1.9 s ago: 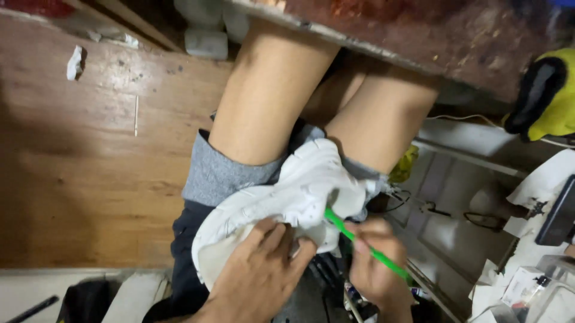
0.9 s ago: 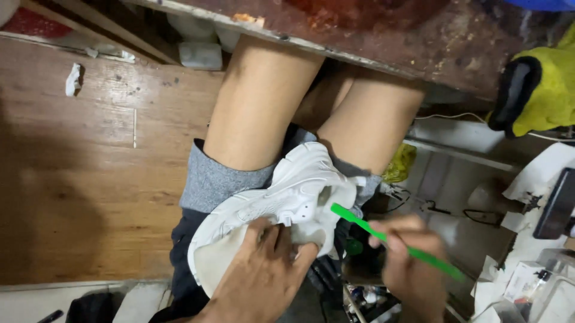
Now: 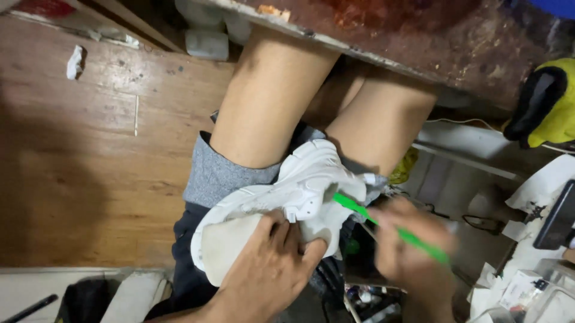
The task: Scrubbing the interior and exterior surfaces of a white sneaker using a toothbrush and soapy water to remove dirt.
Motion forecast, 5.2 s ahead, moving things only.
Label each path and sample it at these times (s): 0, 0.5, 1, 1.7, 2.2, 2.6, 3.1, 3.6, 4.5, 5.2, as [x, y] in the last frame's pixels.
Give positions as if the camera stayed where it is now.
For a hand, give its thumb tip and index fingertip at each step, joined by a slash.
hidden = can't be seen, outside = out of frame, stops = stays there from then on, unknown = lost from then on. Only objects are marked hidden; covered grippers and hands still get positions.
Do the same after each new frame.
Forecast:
white sneaker: [279, 208] [280, 208] [278, 205] [280, 199] [283, 204] [285, 208] [283, 206] [282, 201] [289, 197] [282, 199]
green toothbrush: [390, 227] [393, 216] [383, 219] [496, 245] [411, 207] [378, 216] [376, 227] [377, 225] [466, 225] [454, 178]
left hand: [305, 256]/[306, 244] [307, 251]/[304, 241] [305, 257]/[301, 234] [308, 257]/[304, 241] [322, 259]/[304, 253] [316, 258]/[310, 253] [307, 258]/[314, 248] [313, 256]/[310, 243] [313, 248]/[308, 241] [306, 252]/[297, 250]
right hand: [373, 219]/[374, 218] [385, 196]/[387, 197] [374, 221]/[377, 220] [483, 237]/[510, 226] [404, 204]/[406, 197] [372, 214]/[370, 210] [365, 229]/[360, 216] [363, 226]/[360, 219] [439, 204]/[440, 189] [446, 168]/[468, 161]

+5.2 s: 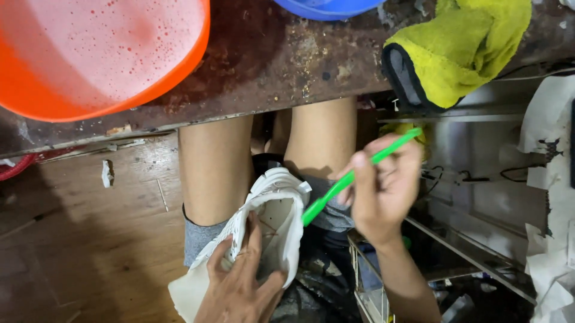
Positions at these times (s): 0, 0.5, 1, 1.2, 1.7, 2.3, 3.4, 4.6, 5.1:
green toothbrush: [361, 170] [338, 177] [347, 178] [327, 195] [320, 207] [344, 173] [338, 182] [360, 169] [374, 170]
left hand: [283, 278]/[269, 280] [277, 287]/[276, 283] [278, 286]/[275, 282] [278, 290]/[274, 287] [277, 286]/[274, 285] stops
right hand: [350, 165]/[366, 151] [330, 180]/[340, 166] [346, 169]/[353, 156] [334, 177]/[337, 163] [330, 190]/[336, 175] [344, 160]/[346, 149] [337, 173]/[346, 161] [349, 168]/[361, 152] [362, 172]/[377, 157]

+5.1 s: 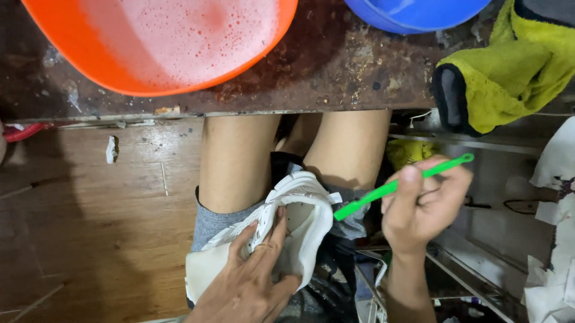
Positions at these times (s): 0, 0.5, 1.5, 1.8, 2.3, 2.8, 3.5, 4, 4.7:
white sneaker: [264, 237] [257, 242] [225, 253] [231, 226] [239, 193] [242, 196] [264, 201] [288, 196] [264, 198]
green toothbrush: [402, 183] [464, 192] [457, 186] [391, 148] hidden hidden [392, 157] [475, 158] [385, 222]
left hand: [291, 284]/[286, 279] [278, 293]/[271, 289] [254, 306]/[246, 299] [254, 273]/[245, 268] [256, 234]/[241, 237] [265, 234]/[247, 236] [272, 245]/[280, 219] [284, 210]/[282, 188] [304, 246]/[277, 239]
right hand: [388, 183]/[407, 171] [491, 188]/[480, 189] [480, 208]/[465, 181] [382, 145]/[387, 141] [355, 148]/[361, 144] [344, 152]/[351, 146] [386, 156]/[380, 155] [528, 159]/[504, 157] [370, 220]/[373, 224]

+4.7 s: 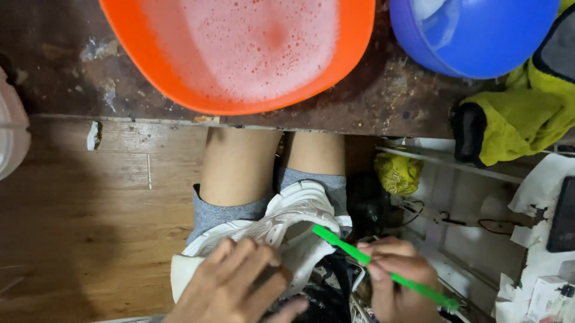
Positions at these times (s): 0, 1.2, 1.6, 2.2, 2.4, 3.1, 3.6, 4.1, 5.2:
white sneaker: [268, 238] [249, 256] [250, 255] [249, 255] [249, 254] [262, 238] [267, 237] [264, 248] [225, 258]
green toothbrush: [384, 267] [321, 315] [312, 307] [357, 316] [409, 243] [391, 240] [388, 208] [359, 230] [353, 268]
left hand: [308, 295]/[279, 284] [270, 305]/[273, 301] [269, 302]/[262, 310] [275, 304]/[270, 301] [303, 293]/[289, 267] [305, 260]/[308, 250] [311, 262]/[316, 251] [319, 271]/[325, 253] [291, 232]/[293, 218]
right hand: [370, 265]/[370, 266] [313, 321]/[322, 317] [312, 322]/[313, 306] [358, 314]/[363, 303] [424, 238]/[418, 222] [386, 231]/[391, 231] [396, 199]/[394, 197] [355, 227]/[362, 226] [345, 260]/[339, 254]

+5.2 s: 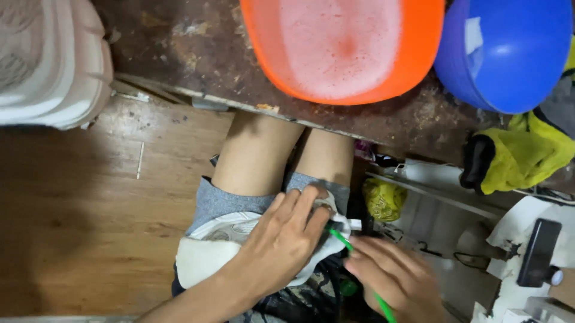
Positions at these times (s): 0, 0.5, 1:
white sneaker: [252, 239] [237, 238] [245, 239]
green toothbrush: [364, 272] [354, 263] [341, 275]
left hand: [318, 225]/[323, 212] [303, 224]/[312, 212] [303, 230]/[319, 213]
right hand: [356, 263]/[352, 257] [344, 258]/[345, 257] [329, 266]/[327, 261]

